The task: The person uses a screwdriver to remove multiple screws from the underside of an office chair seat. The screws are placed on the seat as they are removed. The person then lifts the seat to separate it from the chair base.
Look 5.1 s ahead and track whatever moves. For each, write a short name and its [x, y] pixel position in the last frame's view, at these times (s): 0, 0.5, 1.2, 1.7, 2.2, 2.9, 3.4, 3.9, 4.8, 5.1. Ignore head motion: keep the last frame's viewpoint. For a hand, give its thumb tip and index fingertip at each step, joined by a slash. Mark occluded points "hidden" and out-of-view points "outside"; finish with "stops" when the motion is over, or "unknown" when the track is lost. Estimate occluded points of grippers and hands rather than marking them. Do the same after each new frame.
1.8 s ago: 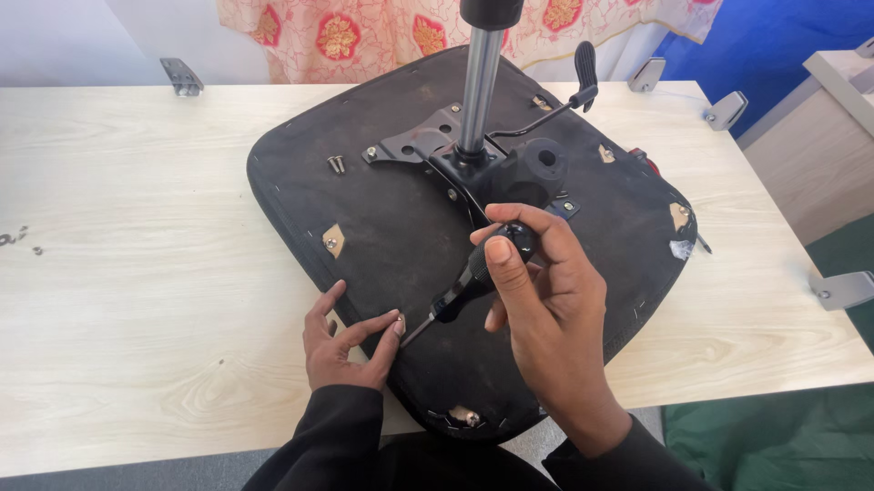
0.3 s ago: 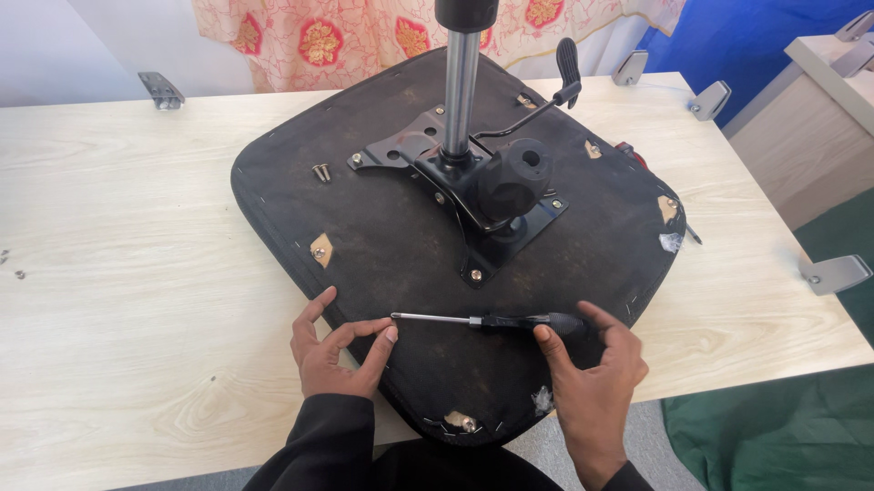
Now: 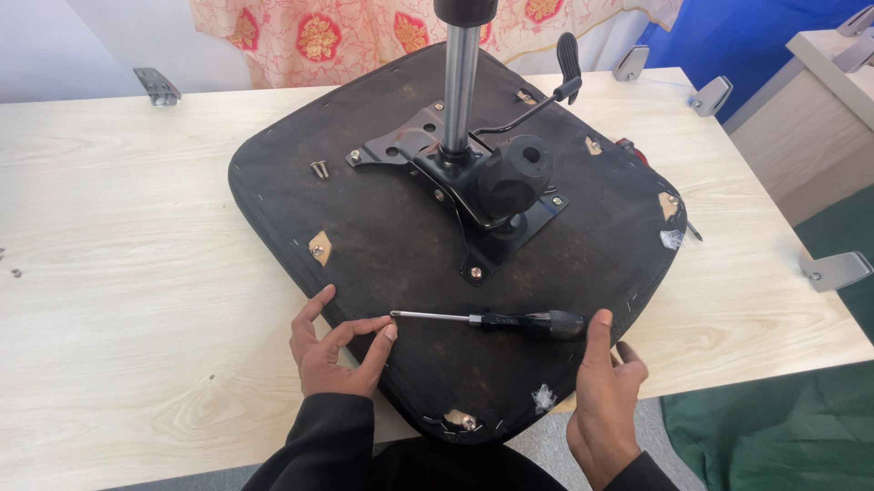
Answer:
black-handled screwdriver: [503, 322] [503, 322] [503, 322] [503, 322] [503, 322] [494, 296] [498, 290] [492, 277] [464, 299] [452, 300]
black office chair seat with metal post: [451, 237] [448, 235] [435, 232] [417, 224] [405, 221] [406, 220] [414, 222] stops
right hand: [601, 316]/[620, 352] [593, 317]/[594, 317] [583, 311]/[583, 305] [573, 293]/[575, 286] [572, 277]/[571, 267] [542, 288]/[560, 264] [530, 317]/[550, 287] [521, 288]/[526, 239] [474, 316]/[479, 261] [455, 324]/[458, 265]

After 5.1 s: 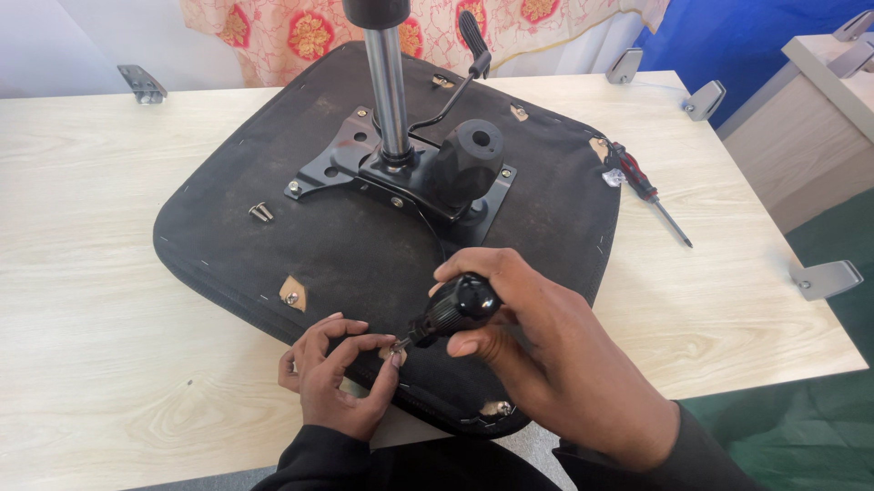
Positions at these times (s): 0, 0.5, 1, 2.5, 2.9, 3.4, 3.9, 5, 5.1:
black-handled screwdriver: [440, 318] [376, 344] [382, 321] [392, 297] [377, 299] [401, 302] [391, 307] [395, 297] [396, 297]
right hand: [449, 340]/[447, 274] [353, 393]/[368, 307] [381, 356]/[359, 301] [398, 311]/[352, 260] [387, 309]/[337, 274] [428, 292]/[369, 273] [393, 305]/[339, 263] [406, 300]/[346, 258] [408, 298]/[347, 256]

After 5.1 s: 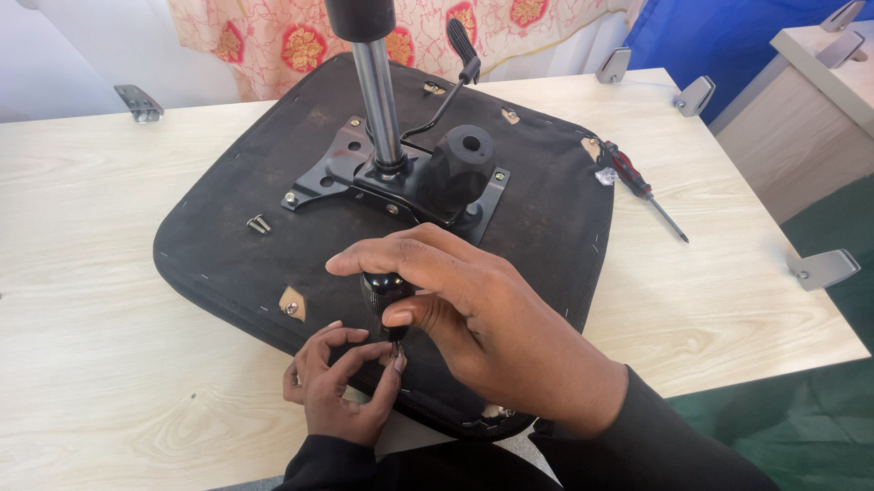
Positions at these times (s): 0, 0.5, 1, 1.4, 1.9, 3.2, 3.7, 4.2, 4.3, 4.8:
black-handled screwdriver: [391, 303] [392, 305] [396, 298] [399, 304] [414, 297] [402, 286] [389, 327] [403, 309] [405, 298] [402, 314]
right hand: [403, 304]/[341, 264] [416, 301]/[348, 270] [404, 287]/[359, 254] [404, 291]/[362, 259] [427, 290]/[399, 262] [352, 291]/[418, 269] [407, 334]/[347, 303] [392, 346]/[355, 285] [377, 325]/[355, 285] [435, 316]/[369, 277]

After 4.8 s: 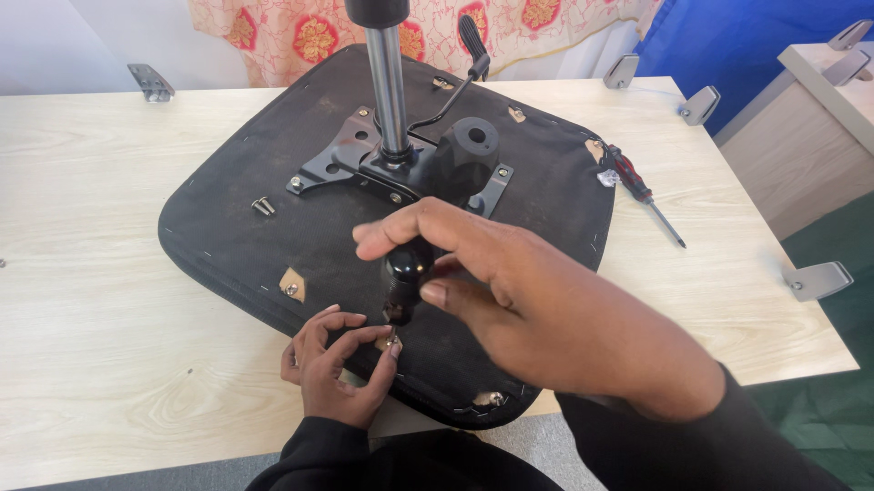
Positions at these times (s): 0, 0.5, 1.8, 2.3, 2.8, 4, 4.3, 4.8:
black-handled screwdriver: [402, 291] [388, 287] [505, 279] [481, 282] [442, 281] [415, 272] [398, 298] [398, 278]
right hand: [433, 296]/[371, 252] [419, 284]/[363, 242] [641, 219]/[496, 231] [590, 240]/[482, 253] [532, 238]/[435, 253] [378, 255]/[388, 284] [412, 249]/[387, 279] [416, 210]/[381, 258]

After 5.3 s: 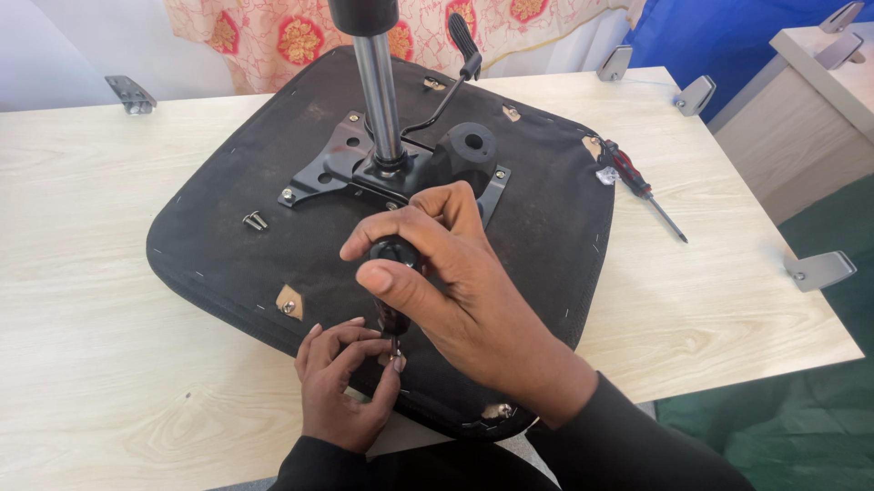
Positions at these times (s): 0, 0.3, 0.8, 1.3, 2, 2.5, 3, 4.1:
right hand: [364, 273]/[354, 253] [388, 268]/[347, 241] [382, 285]/[353, 213] [363, 285]/[343, 231] [377, 279]/[346, 240] [376, 271]/[353, 229] [379, 261]/[354, 227] [392, 269]/[369, 226]

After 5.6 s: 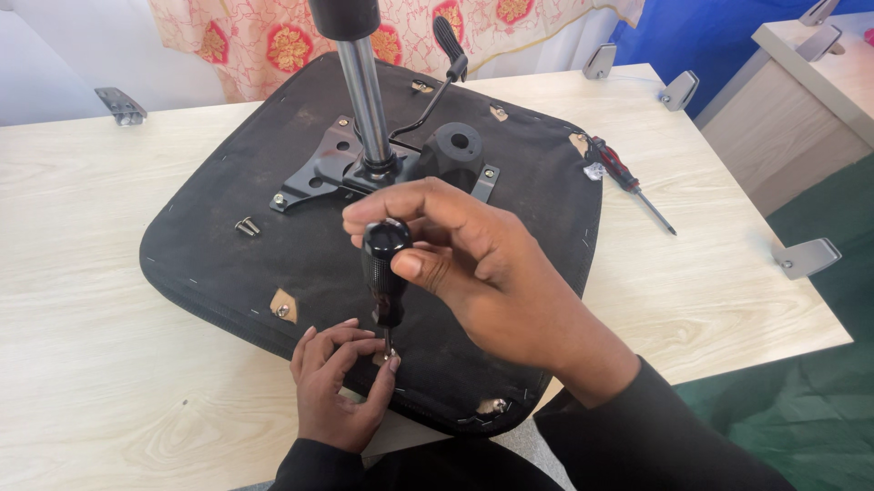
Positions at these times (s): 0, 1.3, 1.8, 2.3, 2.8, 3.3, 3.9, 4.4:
right hand: [393, 267]/[362, 231] [371, 282]/[355, 231] [366, 285]/[348, 228] [385, 264]/[357, 225] [384, 267]/[356, 228] [386, 262]/[361, 219] [376, 271]/[367, 219] [384, 275]/[362, 229]

